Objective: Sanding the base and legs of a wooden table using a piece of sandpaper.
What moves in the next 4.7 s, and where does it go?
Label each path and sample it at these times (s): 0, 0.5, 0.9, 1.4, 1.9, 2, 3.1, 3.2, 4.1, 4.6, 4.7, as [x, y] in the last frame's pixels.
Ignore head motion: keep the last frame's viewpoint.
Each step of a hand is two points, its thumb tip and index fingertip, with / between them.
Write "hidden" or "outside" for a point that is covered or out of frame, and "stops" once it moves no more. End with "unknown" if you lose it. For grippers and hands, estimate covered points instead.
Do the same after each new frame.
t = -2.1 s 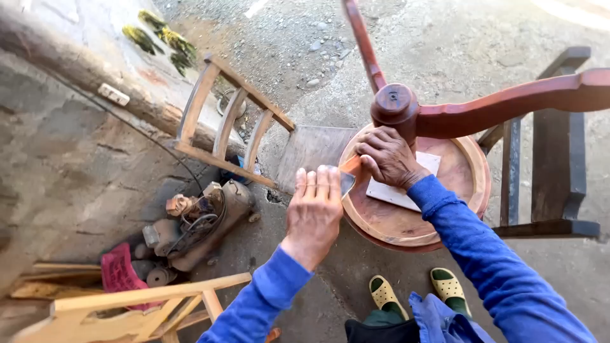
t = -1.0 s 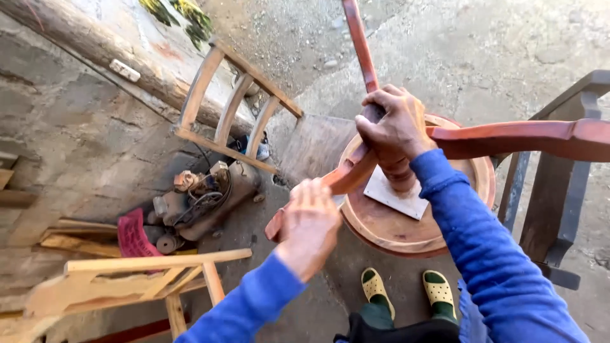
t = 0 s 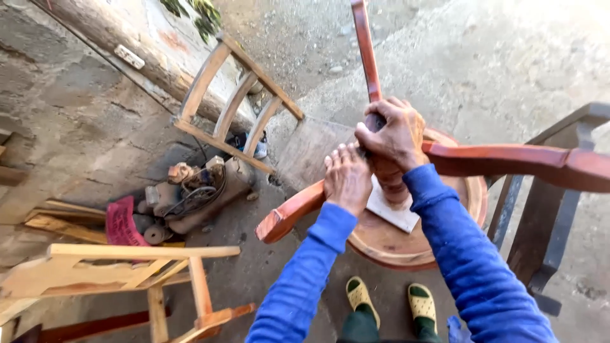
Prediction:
reddish wooden three-legged pedestal table: [391, 176] [388, 177] [385, 186] [393, 177] [407, 171] [409, 176] [416, 177] [414, 178] [422, 175] stops
dark gray piece of sandpaper: [358, 154] [365, 169] [365, 164] [366, 157] [350, 171] [350, 160] [349, 175] [343, 184] [332, 207] [329, 184] [319, 179]
left hand: [359, 163]/[348, 145] [367, 183]/[359, 156] [375, 179]/[362, 152] [370, 176]/[358, 152] [350, 178]/[338, 154] [360, 166]/[339, 155] [347, 181]/[332, 168] [346, 191]/[335, 173] [352, 217]/[329, 200] [338, 186]/[320, 175] [348, 175]/[335, 168]
right hand: [361, 126]/[369, 113] [361, 124]/[368, 113] [362, 127]/[367, 118] [368, 126]/[374, 117] [368, 122]/[375, 110] [371, 122]/[377, 110] [381, 124]/[388, 114] [380, 126]/[387, 116] [383, 128]/[390, 116] stops

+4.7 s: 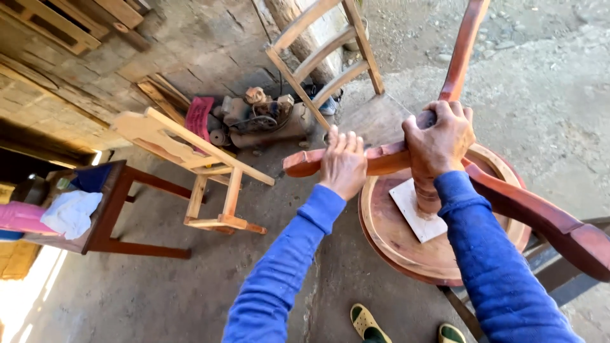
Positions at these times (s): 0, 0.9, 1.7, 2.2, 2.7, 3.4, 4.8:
reddish wooden three-legged pedestal table: [429, 179] [422, 178] [417, 179] [414, 182] [407, 178] [392, 172] [390, 181]
dark gray piece of sandpaper: [334, 141] [363, 168] [373, 168] [388, 157] [347, 152] [276, 174] [266, 210]
left hand: [360, 149]/[352, 138] [358, 179]/[366, 151] [369, 177]/[374, 149] [381, 165]/[380, 138] [346, 155]/[340, 158] [270, 167]/[295, 171] [253, 204]/[267, 210]
right hand: [412, 119]/[427, 112] [414, 123]/[425, 117] [412, 124]/[423, 115] [415, 123]/[426, 115] [416, 128]/[425, 120] [407, 126]/[421, 119] [396, 187]/[379, 181]

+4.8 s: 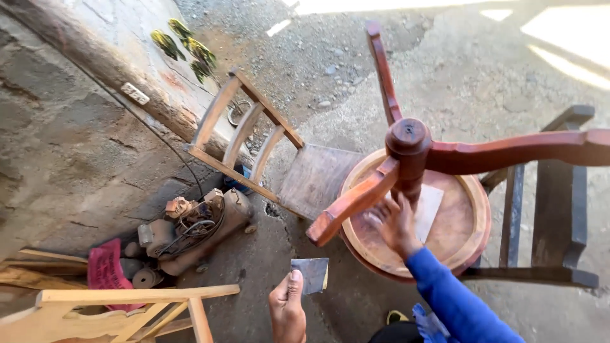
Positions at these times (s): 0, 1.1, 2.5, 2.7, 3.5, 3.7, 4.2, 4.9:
reddish wooden three-legged pedestal table: [408, 176] [408, 176] [425, 174] [426, 182] [425, 179] [426, 181] [429, 176] [434, 168]
dark gray piece of sandpaper: [310, 274] [390, 252] [352, 214] [380, 192] [391, 209] [405, 202] [402, 197] [404, 194]
left hand: [295, 274]/[309, 275] [376, 241]/[378, 238] [341, 202]/[341, 200] [341, 202]/[343, 201] [330, 209]/[336, 207] [330, 211]/[337, 209] [332, 211]/[338, 209] [334, 206]/[340, 204]
right hand: [397, 194]/[377, 198] [390, 252]/[375, 234] [357, 218]/[353, 197] [380, 202]/[379, 181] [406, 197]/[393, 194] [420, 185]/[423, 172] [412, 188]/[405, 179] [417, 180]/[407, 175]

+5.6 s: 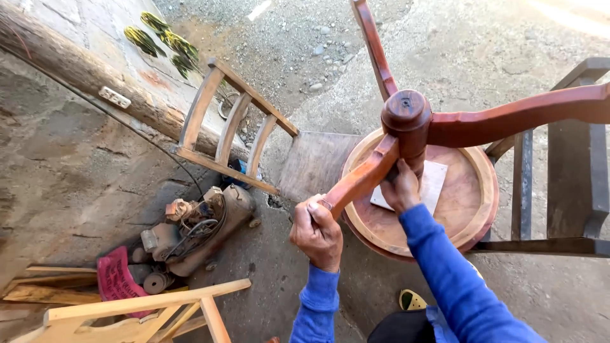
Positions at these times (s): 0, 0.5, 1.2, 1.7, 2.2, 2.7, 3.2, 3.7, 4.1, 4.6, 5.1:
reddish wooden three-legged pedestal table: [412, 151] [408, 168] [395, 170] [430, 165] [503, 124] [472, 126] [466, 125] [447, 130] [443, 133] [433, 133] [414, 143]
dark gray piece of sandpaper: [392, 173] [356, 209] [602, 76] [538, 103] [559, 200] [560, 85] [605, 55] [594, 60] [586, 64] [379, 119] [418, 120]
left hand: [311, 205]/[319, 199] [315, 212]/[319, 212] [305, 205]/[313, 206] [318, 205]/[324, 207] [561, 209]/[554, 185] [567, 87]/[554, 76] outside [553, 68]/[547, 71] [597, 76]/[580, 67] [395, 124]/[376, 118] [443, 131]/[417, 117]
right hand: [400, 162]/[390, 156] [362, 198]/[343, 196] [589, 84]/outside [523, 122]/[534, 104] [575, 187]/[573, 181] outside/[601, 58] outside/[608, 55] outside/[600, 70] outside/[607, 68] outside/[606, 71] [606, 94]/[591, 92]

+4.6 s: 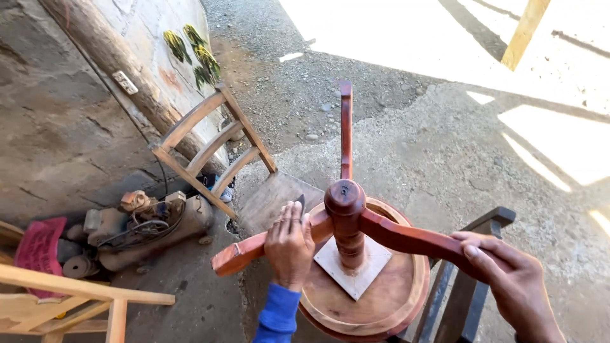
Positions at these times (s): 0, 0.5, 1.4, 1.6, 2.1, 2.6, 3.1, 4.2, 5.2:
reddish wooden three-legged pedestal table: [348, 232] [334, 233] [333, 237] [334, 235] [336, 232] [336, 232] [323, 229] [327, 216] [327, 217]
dark gray piece of sandpaper: [298, 207] [329, 219] [312, 226] [301, 249] [308, 307] [348, 329] [337, 282] [345, 241] [331, 237]
left hand: [307, 217]/[297, 205] [344, 236]/[329, 217] [324, 256]/[334, 239] [308, 269]/[308, 248] [302, 299]/[314, 295] [269, 307]/[270, 309] [198, 256]/[211, 234] [348, 188]/[343, 187] [349, 191]/[348, 190]
right hand: [471, 248]/[460, 240] [455, 257]/[448, 251] [450, 261]/[445, 252] [444, 252]/[442, 242] [357, 329]/[392, 303] [350, 321]/[351, 312] [338, 274]/[340, 269] [347, 231]/[348, 234] [350, 221]/[357, 225]

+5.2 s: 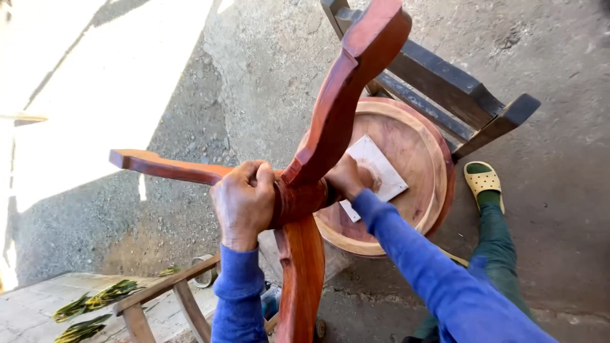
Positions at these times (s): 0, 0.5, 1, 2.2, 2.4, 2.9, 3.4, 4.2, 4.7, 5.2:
reddish wooden three-legged pedestal table: [305, 195] [304, 199] [306, 199] [306, 206] [301, 218] [304, 200] [278, 226] [280, 210] [276, 195] [276, 158]
dark gray piece of sandpaper: [331, 193] [336, 183] [335, 185] [269, 161] [276, 154] [300, 114] [325, 114] outside outside outside
left hand: [263, 166]/[263, 167] [263, 167]/[262, 168] [264, 172]/[264, 173] [262, 325]/[246, 274] outside outside outside outside outside outside
right hand: [315, 166]/[322, 158] [327, 171]/[328, 163] [325, 172]/[334, 159] [258, 144]/[277, 142] [266, 140]/[286, 141] [297, 112]/[326, 109] [305, 107]/[325, 85] outside outside outside

